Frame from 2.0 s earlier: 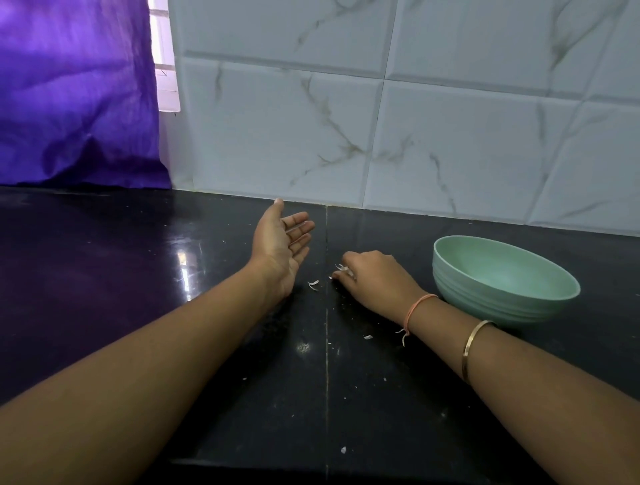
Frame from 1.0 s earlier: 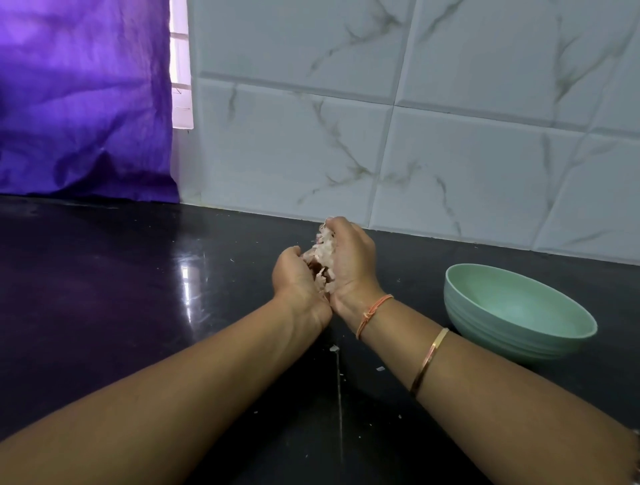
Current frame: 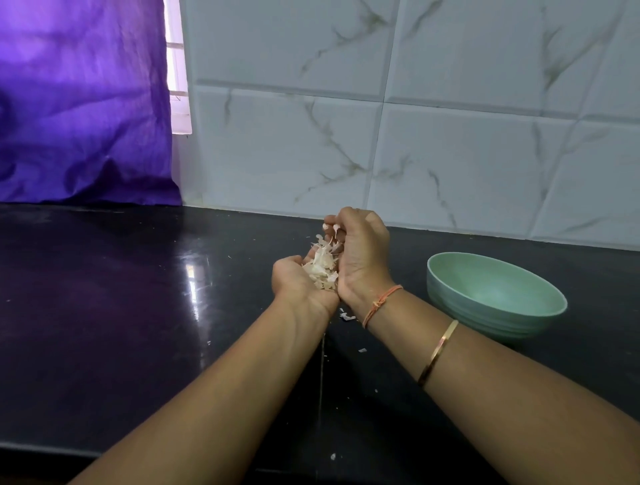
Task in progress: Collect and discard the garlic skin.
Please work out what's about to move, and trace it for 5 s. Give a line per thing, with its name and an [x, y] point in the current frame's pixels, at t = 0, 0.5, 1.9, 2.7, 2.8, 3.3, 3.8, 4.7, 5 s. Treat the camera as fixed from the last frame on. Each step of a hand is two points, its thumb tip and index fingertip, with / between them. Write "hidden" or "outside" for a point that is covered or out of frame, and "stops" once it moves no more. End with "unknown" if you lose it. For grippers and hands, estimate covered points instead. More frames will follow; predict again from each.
handful of garlic skins: [322, 264] [324, 269] [268, 295] [268, 295] [272, 297] [283, 302] [279, 304] [236, 381] outside
left hand: [311, 257]/[329, 238] [314, 263]/[340, 248] [263, 282]/[281, 268] [261, 285]/[276, 262] [265, 287]/[280, 266] [276, 291]/[292, 276] [269, 284]/[287, 262] [206, 338]/[231, 322] [77, 458]/[121, 432]
right hand: [332, 222]/[338, 219] [342, 219]/[325, 213] [347, 279]/[325, 290] [355, 332]/[315, 327] [359, 331]/[332, 328] [332, 286]/[324, 280] [275, 268]/[257, 269] [235, 327]/[215, 335] [141, 430]/[97, 482]

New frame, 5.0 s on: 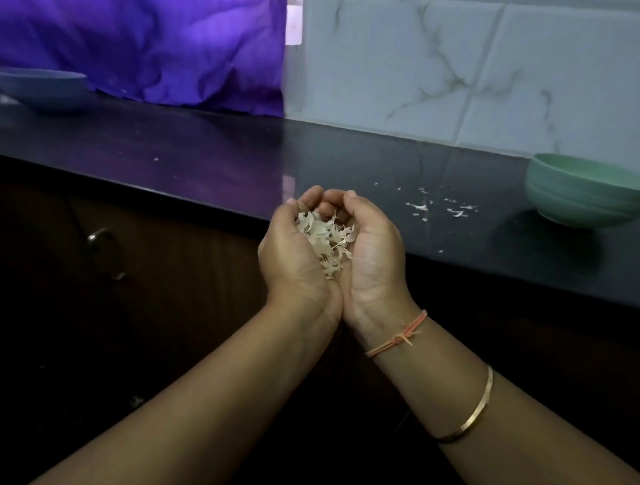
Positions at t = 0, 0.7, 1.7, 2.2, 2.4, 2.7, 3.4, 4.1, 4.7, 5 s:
handful of garlic skins: [326, 241] [156, 380] outside hidden hidden hidden hidden hidden hidden hidden
left hand: [302, 199]/[329, 186] [123, 351]/[143, 339] outside [105, 432]/[97, 430] [134, 338]/[143, 329] [244, 206]/[262, 202] [426, 115]/[429, 152] [388, 131]/[408, 163] [376, 132]/[402, 162] [400, 118]/[425, 155]
right hand: [334, 193]/[326, 198] [148, 343]/[126, 358] [108, 483]/outside [130, 401]/[109, 403] [170, 312]/[143, 310] [291, 208]/[270, 198] [466, 166]/[454, 178] [447, 169]/[429, 175] [415, 192]/[398, 204] [451, 177]/[421, 178]

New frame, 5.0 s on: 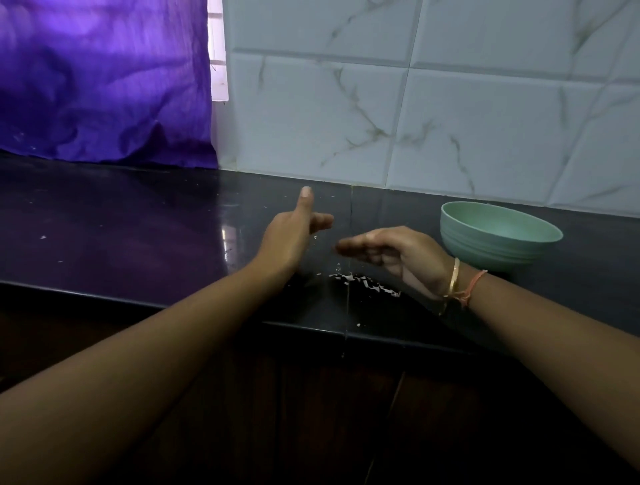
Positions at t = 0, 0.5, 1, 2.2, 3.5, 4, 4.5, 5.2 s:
small garlic skin scraps: [364, 283] [364, 283] [364, 283] [364, 283] [360, 328] [340, 389] [329, 391] [328, 392]
left hand: [305, 187]/[337, 219] [332, 203]/[352, 241] [291, 204]/[332, 230] [350, 370]/[403, 384] [348, 356]/[402, 376] [345, 362]/[397, 380] [334, 362]/[385, 376] [334, 355]/[383, 375]
right hand: [363, 241]/[336, 241] [344, 250]/[325, 263] [343, 250]/[330, 247] [353, 231]/[333, 234] [353, 296]/[323, 318] [327, 271]/[304, 287] [348, 277]/[313, 289] [344, 359]/[295, 341]

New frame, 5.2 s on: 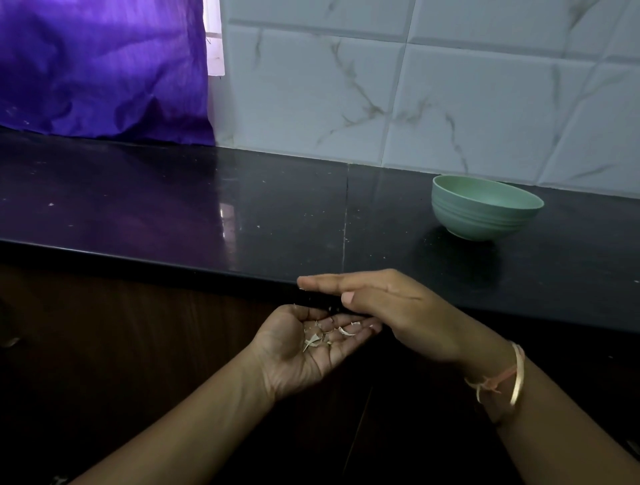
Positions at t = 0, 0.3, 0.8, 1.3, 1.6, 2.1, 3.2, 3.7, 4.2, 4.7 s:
small garlic skin scraps: [325, 337] [326, 336] [319, 340] [337, 338] [335, 339] [335, 341] outside hidden hidden hidden
left hand: [330, 309]/[374, 321] [333, 316]/[376, 322] [335, 311]/[371, 315] [344, 320]/[388, 329] [344, 313]/[387, 323] [344, 320]/[388, 328] outside outside outside outside
right hand: [339, 302]/[295, 291] [344, 235]/[339, 230] [320, 305]/[294, 274] [334, 238]/[349, 223] [321, 275]/[308, 248] [364, 247]/[348, 229] [47, 473]/outside outside outside outside

